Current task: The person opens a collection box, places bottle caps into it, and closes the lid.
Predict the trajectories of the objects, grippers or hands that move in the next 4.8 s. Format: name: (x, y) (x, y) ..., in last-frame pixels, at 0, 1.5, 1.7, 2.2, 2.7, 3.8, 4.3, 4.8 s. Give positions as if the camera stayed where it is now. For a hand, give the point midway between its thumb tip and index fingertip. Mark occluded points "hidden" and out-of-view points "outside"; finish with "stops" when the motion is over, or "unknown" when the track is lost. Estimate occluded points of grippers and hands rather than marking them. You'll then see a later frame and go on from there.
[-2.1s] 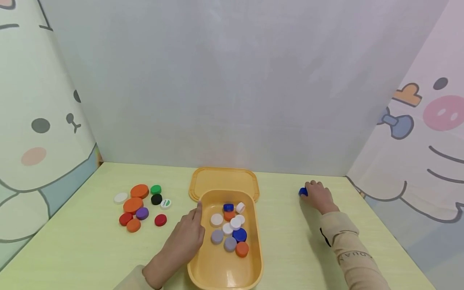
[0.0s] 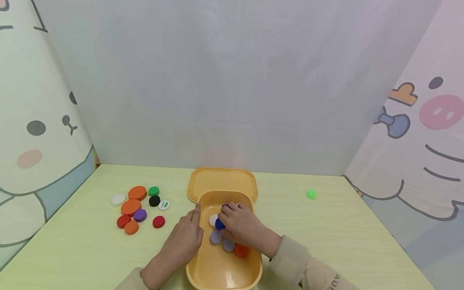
light green bottle cap: (312, 194) (312, 194) (312, 194) (312, 194) (312, 194) (309, 194) (298, 192) (274, 196)
right hand: (221, 227) (258, 196) (272, 192) (301, 190) (317, 195) (315, 196) (302, 196) (278, 202)

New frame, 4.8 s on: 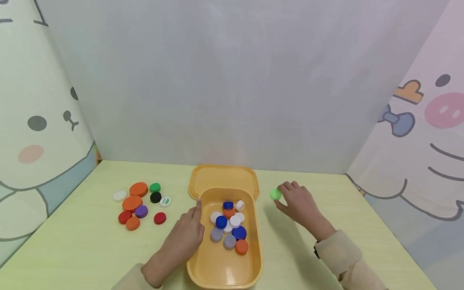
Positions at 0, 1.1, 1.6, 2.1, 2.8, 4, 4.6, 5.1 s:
light green bottle cap: (276, 194) (223, 243) (219, 251) stops
left hand: (200, 215) (201, 215) (201, 215) (200, 214) (193, 209) (158, 222) (158, 222) (162, 223)
right hand: (280, 200) (224, 247) (220, 255) (227, 238) (251, 214) (253, 216) stops

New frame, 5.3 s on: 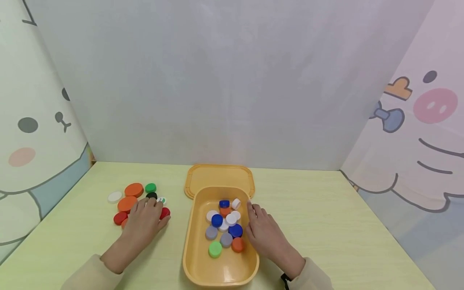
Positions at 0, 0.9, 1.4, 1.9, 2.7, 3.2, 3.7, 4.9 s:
red bottle cap: (165, 213) (209, 226) hidden hidden (202, 244) stops
white bottle cap with green logo: (162, 201) (162, 201) (162, 201) (162, 201) hidden hidden hidden (171, 195)
left hand: (161, 218) (207, 231) (202, 240) (200, 241) (189, 207) (167, 201) (159, 205) (166, 200)

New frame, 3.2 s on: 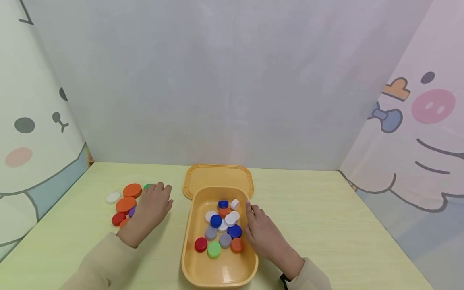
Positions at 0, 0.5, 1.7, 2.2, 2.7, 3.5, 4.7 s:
white bottle cap with green logo: hidden hidden (170, 196) (195, 200) (209, 219) hidden (201, 228)
left hand: (166, 201) (158, 206) (165, 200) (192, 205) (206, 224) (199, 230) (197, 220)

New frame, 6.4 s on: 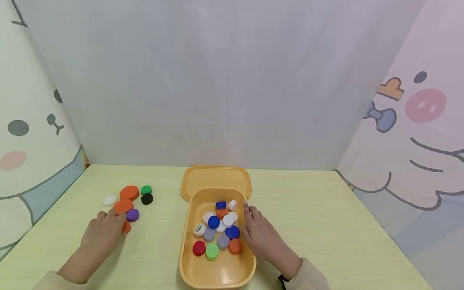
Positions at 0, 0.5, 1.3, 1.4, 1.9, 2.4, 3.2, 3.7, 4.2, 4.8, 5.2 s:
small orange bottle cap: (126, 228) (127, 228) (155, 212) (161, 211) (189, 203) (206, 205) (213, 209) hidden hidden (209, 208) (209, 208)
left hand: (119, 233) (119, 234) (149, 219) (155, 217) (186, 208) (203, 208) (206, 214) (206, 215) (207, 215) (190, 201) (164, 207)

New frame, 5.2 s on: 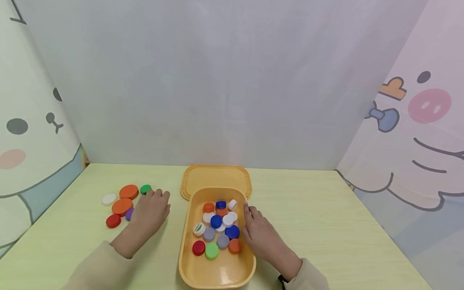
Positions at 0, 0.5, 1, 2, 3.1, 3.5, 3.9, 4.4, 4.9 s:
purple bottle cap: (130, 214) (133, 215) (136, 215) (161, 202) hidden hidden hidden (205, 218) (202, 218)
left hand: (164, 207) (134, 214) (125, 217) (156, 207) (199, 218) (199, 219) (199, 221) (200, 221) (189, 208)

